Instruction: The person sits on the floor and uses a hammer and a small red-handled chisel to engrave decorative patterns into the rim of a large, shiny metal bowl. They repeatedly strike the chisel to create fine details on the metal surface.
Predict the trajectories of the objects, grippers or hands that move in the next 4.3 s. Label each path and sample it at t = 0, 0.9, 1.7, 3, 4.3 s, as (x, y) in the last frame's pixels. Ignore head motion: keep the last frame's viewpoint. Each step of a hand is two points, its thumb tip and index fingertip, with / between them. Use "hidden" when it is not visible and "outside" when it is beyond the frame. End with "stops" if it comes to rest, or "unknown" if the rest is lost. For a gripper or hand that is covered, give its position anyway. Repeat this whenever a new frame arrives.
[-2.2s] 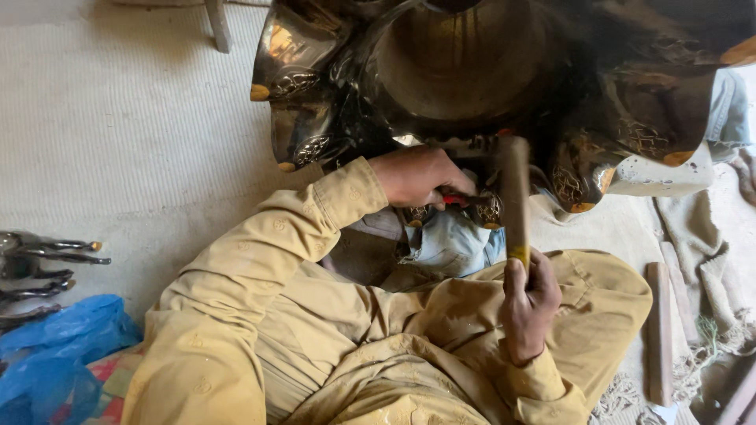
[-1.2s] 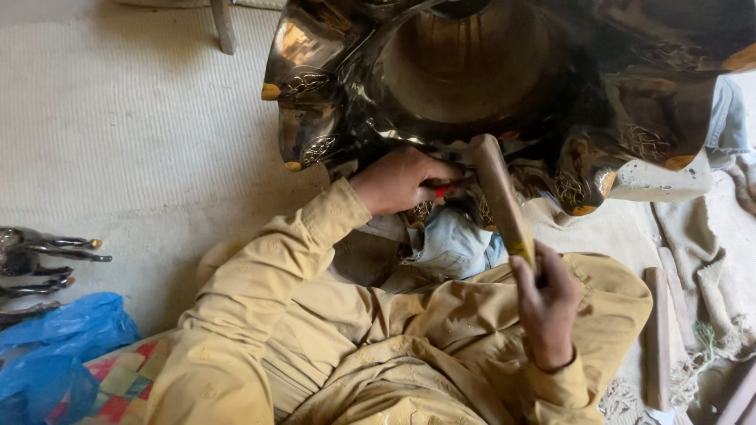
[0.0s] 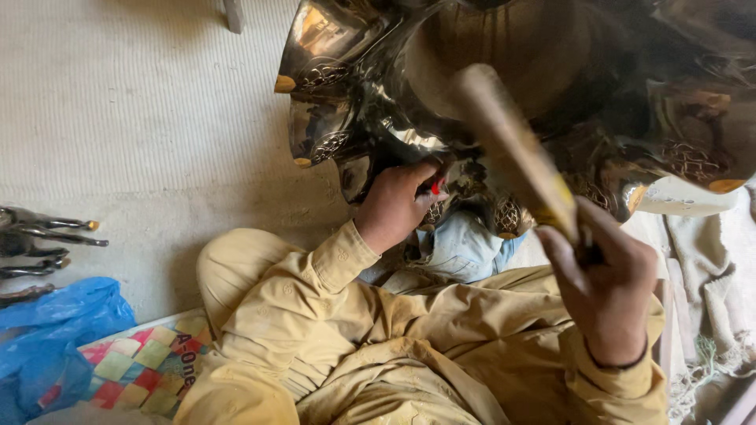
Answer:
wooden mallet stick with yellow paint: (523, 157) (553, 142) (528, 191) (551, 151) (500, 223)
small red-handled chisel: (436, 185) (459, 175) (451, 184) (456, 176) hidden
left hand: (446, 193)/(446, 164) (474, 186)/(464, 160) (462, 180)/(448, 161) (472, 184)/(460, 169) (448, 200)/(435, 189)
right hand: (537, 233)/(563, 197) (586, 224)/(632, 176) (564, 244)/(596, 218) (579, 216)/(617, 199) (546, 276)/(566, 256)

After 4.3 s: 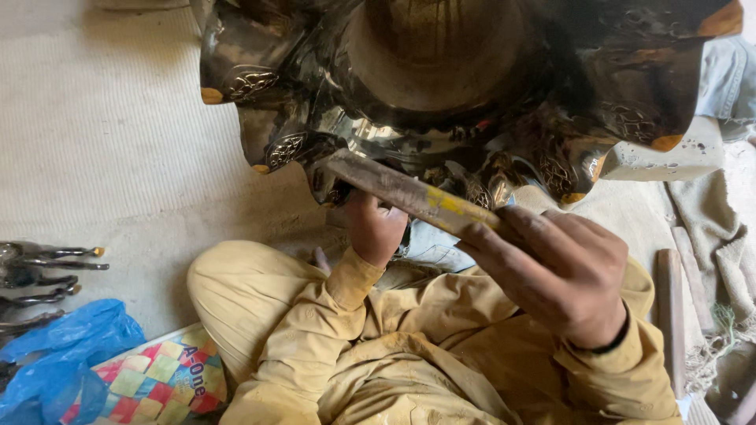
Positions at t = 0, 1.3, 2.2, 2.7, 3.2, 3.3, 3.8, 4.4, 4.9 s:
wooden mallet stick with yellow paint: (419, 198) (414, 207) (500, 162) (515, 143) (498, 156) (514, 146) (517, 147) (499, 163) (517, 169)
small red-handled chisel: hidden hidden (434, 172) (441, 173) (443, 173) (441, 173) (414, 169) (429, 178) (448, 175)
left hand: (405, 187)/(389, 177) (412, 190)/(395, 185) (436, 174)/(443, 149) (446, 177)/(449, 155) (445, 180)/(446, 159) (444, 181)/(445, 162) (433, 180)/(422, 160) (437, 182)/(438, 156) (450, 190)/(459, 163)
right hand: (472, 246)/(481, 223) (481, 253)/(499, 230) (538, 201)/(563, 195) (539, 199)/(557, 194) (535, 199)/(555, 196) (536, 200)/(556, 195) (540, 206)/(563, 196) (535, 214)/(558, 202) (550, 215)/(565, 209)

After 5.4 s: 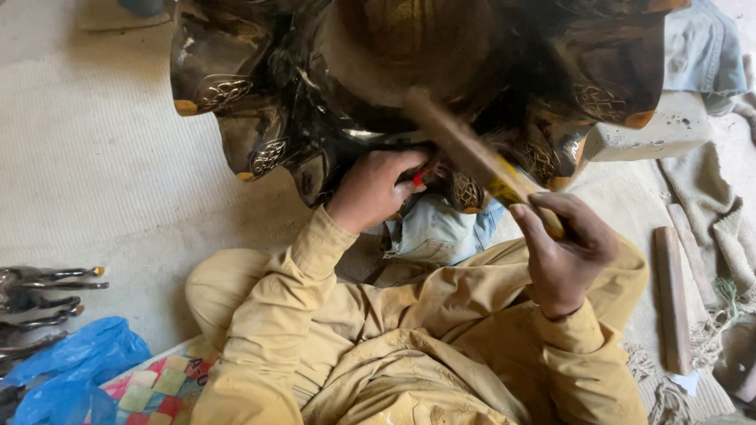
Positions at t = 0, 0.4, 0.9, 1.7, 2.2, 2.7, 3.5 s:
wooden mallet stick with yellow paint: (484, 162) (469, 164) (437, 166) (477, 153) (496, 161) (525, 149) (490, 170)
small red-handled chisel: (421, 176) (407, 177) (399, 180) (412, 169) (430, 169) (436, 172) (430, 176)
left hand: (424, 185)/(426, 159) (415, 180)/(414, 157) (410, 183)/(399, 169) (423, 177)/(414, 157) (430, 177)/(439, 150) (435, 184)/(445, 159) (424, 182)/(431, 161)
right hand: (529, 204)/(545, 199) (507, 215)/(526, 208) (482, 202)/(506, 189) (511, 205)/(535, 193) (534, 200)/(549, 198) (541, 199)/(553, 194) (537, 211)/(551, 206)

